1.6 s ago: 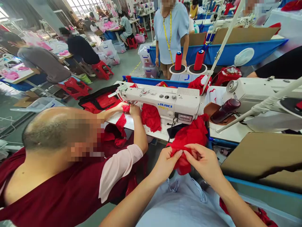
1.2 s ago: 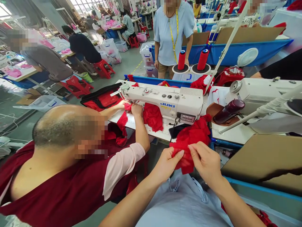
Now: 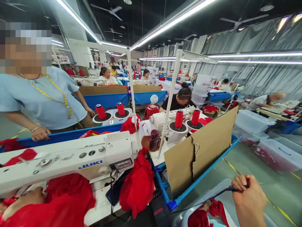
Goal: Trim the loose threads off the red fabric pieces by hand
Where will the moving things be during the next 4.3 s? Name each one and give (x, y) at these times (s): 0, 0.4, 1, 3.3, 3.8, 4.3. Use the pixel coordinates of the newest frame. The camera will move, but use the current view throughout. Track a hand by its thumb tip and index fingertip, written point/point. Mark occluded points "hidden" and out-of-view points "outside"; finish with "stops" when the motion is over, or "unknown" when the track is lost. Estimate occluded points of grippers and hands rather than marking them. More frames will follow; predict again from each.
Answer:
small thread snips: (237, 188) (236, 193) (230, 202) hidden hidden hidden
right hand: (243, 171)/(247, 179) (240, 172)/(240, 181) (232, 174)/(231, 186) (198, 185)/(190, 189) (155, 221)/(150, 226) unknown

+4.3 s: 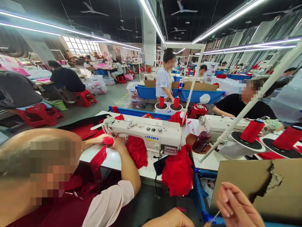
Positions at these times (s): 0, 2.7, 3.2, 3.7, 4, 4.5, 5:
red fabric piece: hidden hidden hidden (139, 162) (160, 189) (164, 194) (171, 189)
small thread snips: hidden hidden hidden (187, 196) (171, 177) (174, 181) (191, 180)
left hand: (123, 134)/(125, 142) (126, 143)/(122, 142) (130, 135)/(127, 134) (141, 165)/(140, 172) (157, 201)/(152, 205) (161, 183)/(167, 183) (157, 178)/(166, 178)

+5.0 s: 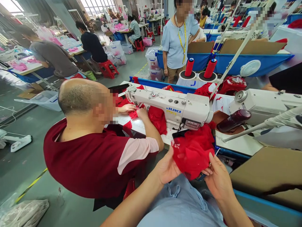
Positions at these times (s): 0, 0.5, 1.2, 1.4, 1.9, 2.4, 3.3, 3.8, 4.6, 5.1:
red fabric piece: (191, 158) (181, 158) (192, 162) (193, 164) (189, 166) (188, 173) (192, 174) (192, 177) (191, 176) (197, 160)
small thread snips: (216, 155) (213, 156) (210, 156) (210, 160) (213, 165) (216, 170) (223, 166) (222, 165) (221, 167) (227, 183)
left hand: (177, 146)/(186, 148) (175, 141)/(176, 147) (175, 148)/(176, 146) (188, 157)/(188, 158) (188, 153)/(185, 160) (194, 159)/(191, 162) (200, 163)/(195, 158) (201, 158)/(193, 157) (201, 162)/(198, 162) (188, 162)/(178, 171)
right hand: (209, 153)/(210, 161) (196, 160)/(196, 156) (196, 156)/(197, 154) (196, 158)/(195, 158) (197, 159)/(196, 157) (201, 163)/(200, 166) (207, 160)/(206, 160) (208, 158)/(206, 159) (205, 160)/(204, 162) (210, 170)/(207, 170)

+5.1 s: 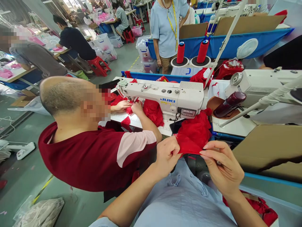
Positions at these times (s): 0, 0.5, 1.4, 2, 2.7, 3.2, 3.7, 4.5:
red fabric piece: (190, 146) (183, 158) (185, 160) (183, 162) (187, 156) (183, 158) (180, 159) (180, 161)
small thread snips: (219, 163) (213, 157) hidden hidden hidden hidden hidden hidden
left hand: (182, 148)/(172, 158) (193, 149)/(192, 149) (193, 146)/(190, 144) (192, 147)/(191, 146) (193, 153)/(185, 151) (189, 148)/(187, 150) (189, 147)/(189, 150) (189, 147)/(187, 152)
right hand: (203, 153)/(200, 153) (199, 150)/(200, 148) (214, 145)/(206, 134) (208, 158)/(190, 144) (199, 145)/(200, 154) (207, 146)/(202, 135) (205, 158)/(189, 145) (195, 156)/(187, 145)

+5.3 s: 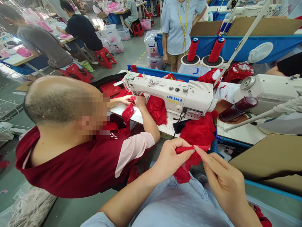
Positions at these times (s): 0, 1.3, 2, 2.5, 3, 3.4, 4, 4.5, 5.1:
red fabric piece: (185, 162) (184, 162) (185, 173) (184, 162) (190, 164) (197, 155) (170, 156) (195, 148) (194, 159)
small thread snips: hidden hidden hidden hidden hidden (227, 163) (236, 162) (211, 148) (206, 140)
left hand: (198, 150)/(193, 155) (198, 152)/(193, 157) (197, 163)/(202, 160) (188, 151)/(193, 149) (200, 159)/(197, 156) (193, 155)/(190, 161) (178, 141)/(174, 150) (202, 158)/(189, 128) (190, 147)/(191, 154)
right hand: (205, 161)/(193, 147) (198, 157)/(192, 149) (195, 160)/(193, 159) (198, 163)/(197, 174) (200, 152)/(208, 166) (226, 145)/(242, 163) (226, 159)/(228, 151) (197, 146)/(192, 148) (199, 137)/(192, 142)

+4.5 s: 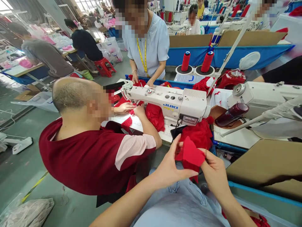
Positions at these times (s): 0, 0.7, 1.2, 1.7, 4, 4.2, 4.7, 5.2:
red fabric piece: (191, 156) (191, 167) (183, 152) (181, 155) hidden hidden hidden hidden
small thread snips: (206, 156) (202, 147) (203, 156) (203, 154) hidden hidden hidden (224, 183)
left hand: (197, 166)/(184, 135) (185, 155)/(187, 161) (183, 147)/(188, 152) (182, 149)/(189, 153) (170, 115)/(167, 113) (149, 107)/(145, 106) (150, 105)/(146, 104) (156, 123)/(156, 126)
right hand: (193, 153)/(188, 156) (195, 144)/(188, 149) (189, 150)/(187, 149) (191, 147)/(188, 151) unknown

